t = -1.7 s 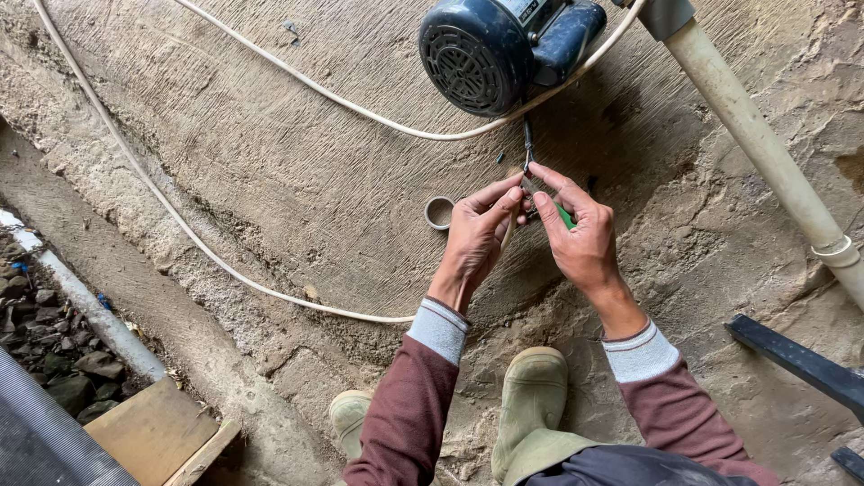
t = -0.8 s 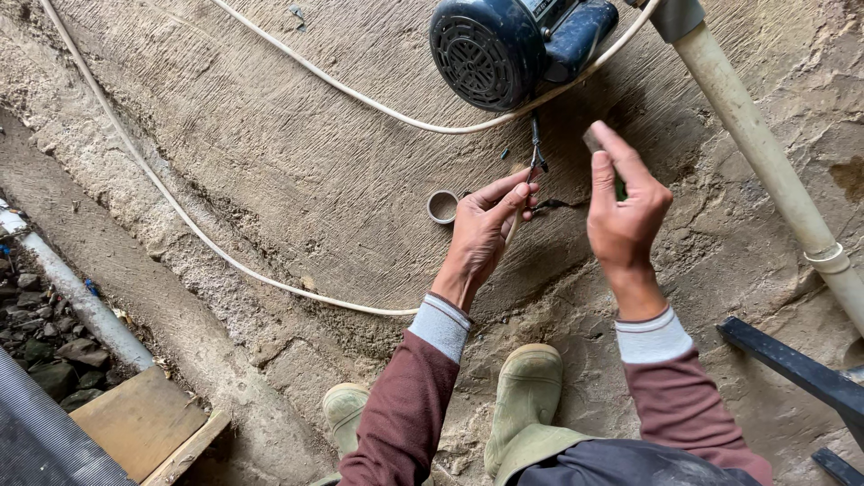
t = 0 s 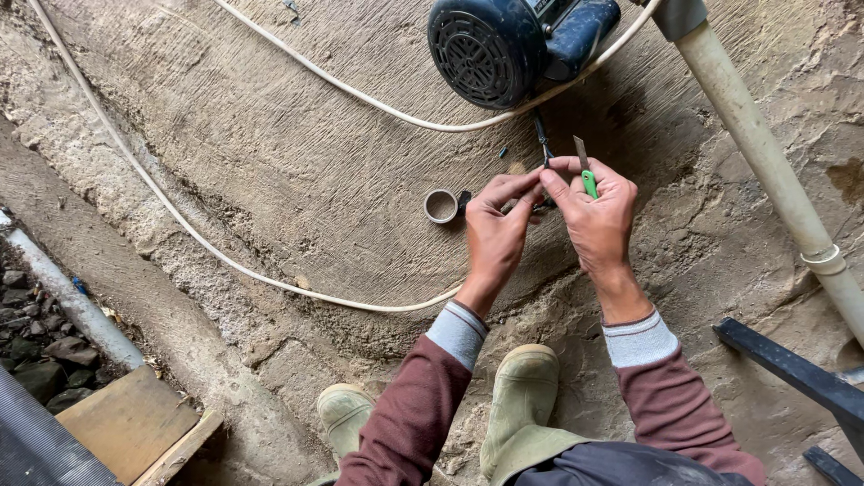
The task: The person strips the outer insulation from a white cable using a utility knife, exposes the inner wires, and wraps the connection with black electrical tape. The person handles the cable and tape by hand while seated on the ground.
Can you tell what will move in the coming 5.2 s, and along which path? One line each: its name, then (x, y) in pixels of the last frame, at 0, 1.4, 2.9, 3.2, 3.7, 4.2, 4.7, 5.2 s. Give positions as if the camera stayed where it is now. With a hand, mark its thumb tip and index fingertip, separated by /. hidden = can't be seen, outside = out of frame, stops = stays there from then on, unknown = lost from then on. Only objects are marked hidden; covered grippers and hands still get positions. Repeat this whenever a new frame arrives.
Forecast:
green utility knife: (587, 175) (574, 191) (609, 172) (600, 159) (588, 153) (570, 156) (575, 150) (583, 154)
long white cable: (263, 279) (286, 263) (296, 265) (292, 256) (288, 262) stops
short black motor lead wire: (543, 136) (542, 127) (556, 125) (551, 121) stops
left hand: (540, 188)/(543, 171) (544, 159)/(544, 164) (546, 159)/(548, 146) (540, 154)/(561, 157) (540, 164)/(558, 157) (544, 169)/(552, 152) (549, 172)/(544, 147) (543, 168)/(542, 148)
right hand: (547, 172)/(550, 165) (564, 185)/(542, 199) (580, 167)/(574, 158) (572, 153)/(560, 147) (551, 154)/(555, 150) (550, 149)/(545, 158) (555, 146)/(549, 159) (551, 154)/(553, 158)

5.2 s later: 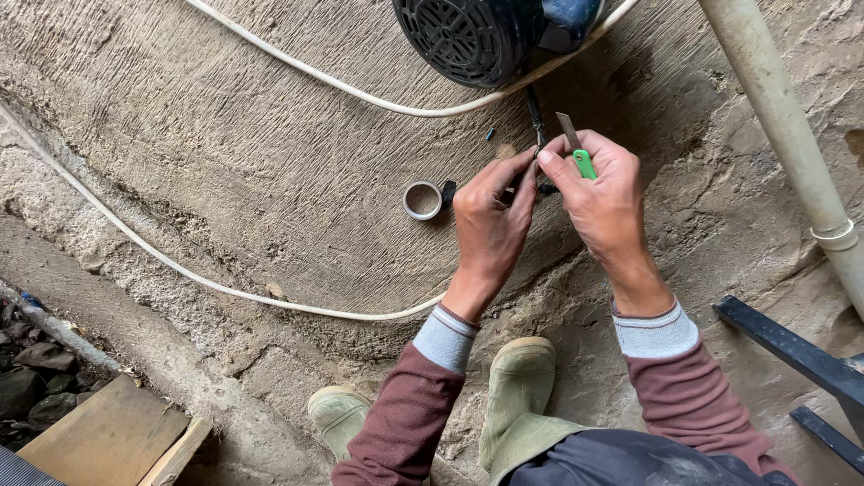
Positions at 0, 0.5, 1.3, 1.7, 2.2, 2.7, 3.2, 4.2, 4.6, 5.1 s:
green utility knife: (579, 154) (565, 146) (608, 131) (582, 191) (558, 199) (540, 195) (524, 194) (587, 187) (550, 188) (535, 201)
long white cable: (261, 298) (260, 297) (260, 299) (260, 308) (259, 315) (258, 319) (263, 326) (275, 318) (270, 318) (269, 325)
short black motor lead wire: (536, 116) (538, 109) (539, 119) (532, 122) (530, 130) (528, 132) (517, 137) (536, 129) (531, 128) (526, 132)
left hand: (535, 171)/(533, 148) (540, 173)/(538, 147) (537, 168)/(531, 142) (517, 173)/(515, 170) (520, 177)/(535, 177) (521, 182)/(525, 173) (508, 184)/(512, 175) (526, 176)/(540, 161) (516, 182)/(530, 179) (511, 186)/(520, 177)
right hand: (543, 154)/(545, 158) (544, 142)/(551, 154) (590, 134)/(584, 148) (565, 178)/(568, 174) (545, 184)/(553, 173) (543, 185)/(548, 172) (521, 182)/(521, 169) (573, 175)/(569, 166) (540, 178)/(546, 171) (533, 187)/(534, 173)

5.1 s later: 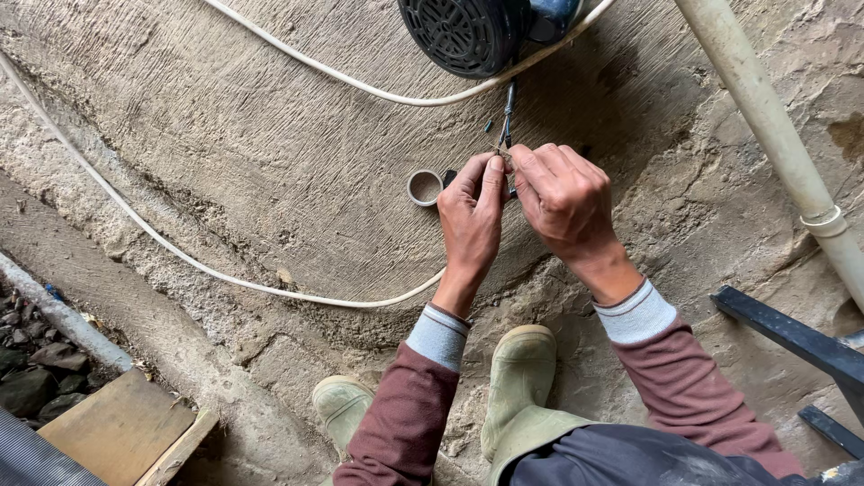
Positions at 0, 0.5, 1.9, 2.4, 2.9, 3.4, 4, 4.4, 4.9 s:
green utility knife: (510, 158) hidden (598, 206) stops
long white cable: (271, 290) (278, 299) (275, 284) (280, 261) (281, 256) (281, 261) (282, 283) (290, 293) (278, 289)
short black motor lead wire: (509, 112) (501, 113) (533, 110) (531, 88) (538, 84) (542, 86) (573, 86) (523, 101) (523, 115)
left hand: (497, 161)/(507, 156) (489, 160)/(494, 156) (533, 158)/(548, 144) (549, 100)/(559, 118) (551, 91)/(566, 111) (560, 92)/(567, 113) (557, 69)/(572, 90) (533, 113)/(548, 133) (523, 140)/(542, 156)
right hand: (517, 161)/(516, 147) (501, 151)/(503, 147) (581, 169)/(586, 162) (552, 142)/(535, 146) (558, 136)/(542, 144) (573, 141)/(552, 159) (587, 202)/(570, 225) (623, 223)/(587, 223) (613, 207)/(608, 192)

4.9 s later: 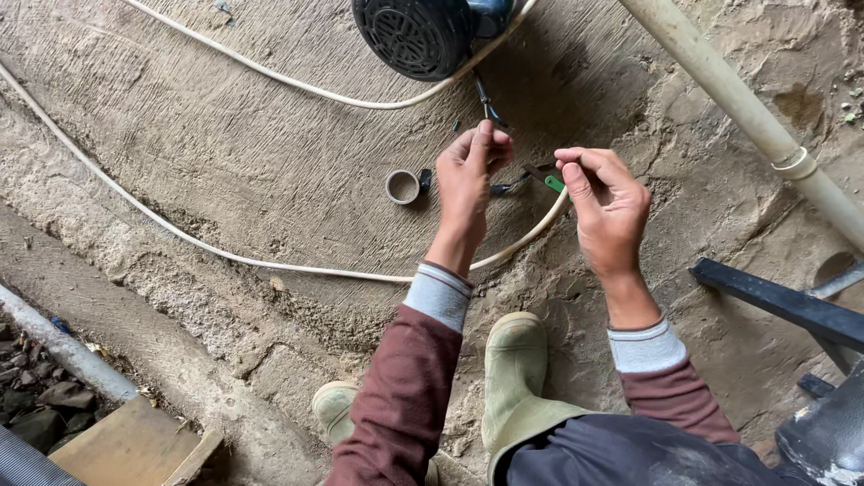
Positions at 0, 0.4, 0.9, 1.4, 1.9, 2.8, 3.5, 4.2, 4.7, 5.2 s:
green utility knife: (552, 182) (552, 182) (552, 182) (552, 182) (552, 182) (587, 181) (534, 180) (389, 204) (228, 466) outside
long white cable: (266, 265) (261, 249) (265, 236) (264, 245) (272, 258) (275, 270) (273, 282) (117, 327) outside outside
left hand: (485, 120)/(506, 134) (493, 136)/(501, 142) (488, 115)/(494, 110) (488, 122)/(495, 118) (519, 156)/(531, 156) (527, 183)/(526, 169) (519, 199)/(514, 195) (375, 244)/(368, 222) (222, 459)/(219, 425) (240, 455)/(208, 432)
right hand: (567, 165)/(562, 153) (525, 134)/(522, 120) (521, 124)/(511, 115) (551, 129)/(551, 117) (573, 136)/(569, 125) (586, 187)/(585, 183) (547, 193)/(543, 178) (413, 210)/(410, 191) (312, 381)/(285, 362) (286, 436)/(265, 410)

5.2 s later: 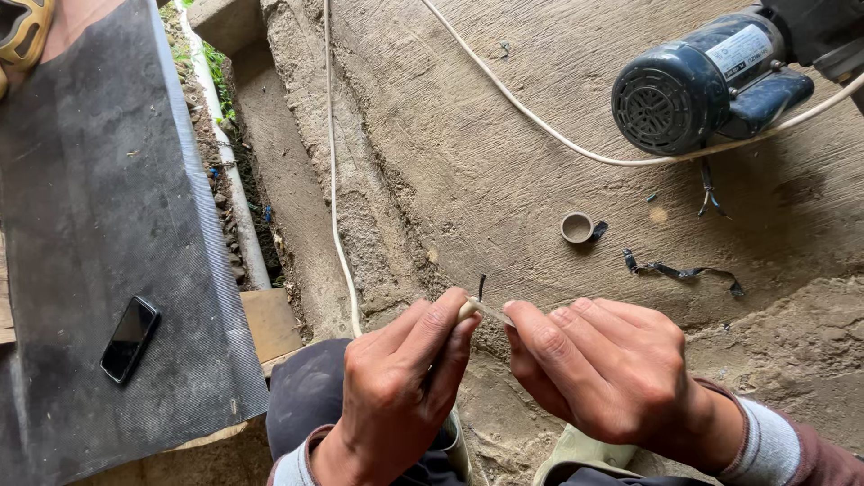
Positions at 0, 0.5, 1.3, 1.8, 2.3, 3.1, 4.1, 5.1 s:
green utility knife: (502, 317) (497, 307) (525, 312) (628, 288) (579, 322) (300, 334) (372, 362) (253, 382)
long white cable: (339, 250) (341, 243) (339, 237) (356, 242) (356, 234) (344, 230) (238, 291) (207, 310)
left hand: (472, 318)/(465, 291) (484, 328)/(473, 293) (500, 327)/(487, 304) (461, 319)/(457, 296) (502, 333)/(503, 297) (379, 417)/(378, 383) (298, 368)/(325, 343) (270, 372)/(321, 368)
right hand: (515, 322)/(518, 296) (513, 329)/(518, 302) (533, 323)/(535, 308) (607, 286)/(594, 277) (522, 328)/(514, 293) (286, 386)/(285, 386) (408, 355)/(397, 331) (327, 335)/(293, 328)

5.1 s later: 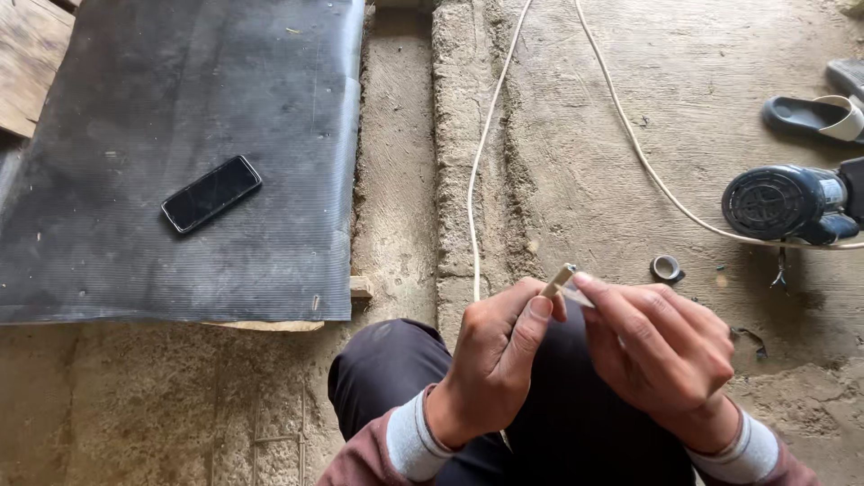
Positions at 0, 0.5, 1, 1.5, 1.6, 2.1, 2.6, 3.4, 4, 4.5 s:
green utility knife: (581, 298) (583, 289) (608, 304) (606, 297) (608, 297) (611, 298) (612, 295) (611, 294) (609, 289) (609, 282)
long white cable: (471, 216) (458, 211) (460, 202) (470, 206) (469, 206) (459, 206) (456, 210) (455, 209) (450, 208) (456, 202)
left hand: (546, 298)/(562, 315) (572, 289)/(575, 302) (598, 298)/(599, 303) (596, 291)/(599, 306) (598, 292)/(598, 307) (600, 292)/(599, 300) (597, 291)/(597, 300) (592, 292)/(591, 302) (598, 295)/(593, 296) (595, 290)/(598, 279)
right hand: (590, 289)/(593, 269) (597, 290)/(595, 269) (617, 315)/(621, 289) (613, 308)/(618, 284) (616, 306)/(622, 282) (619, 315)/(622, 286) (618, 301)/(622, 280) (621, 307)/(620, 280) (613, 310)/(618, 280) (619, 298)/(620, 271)

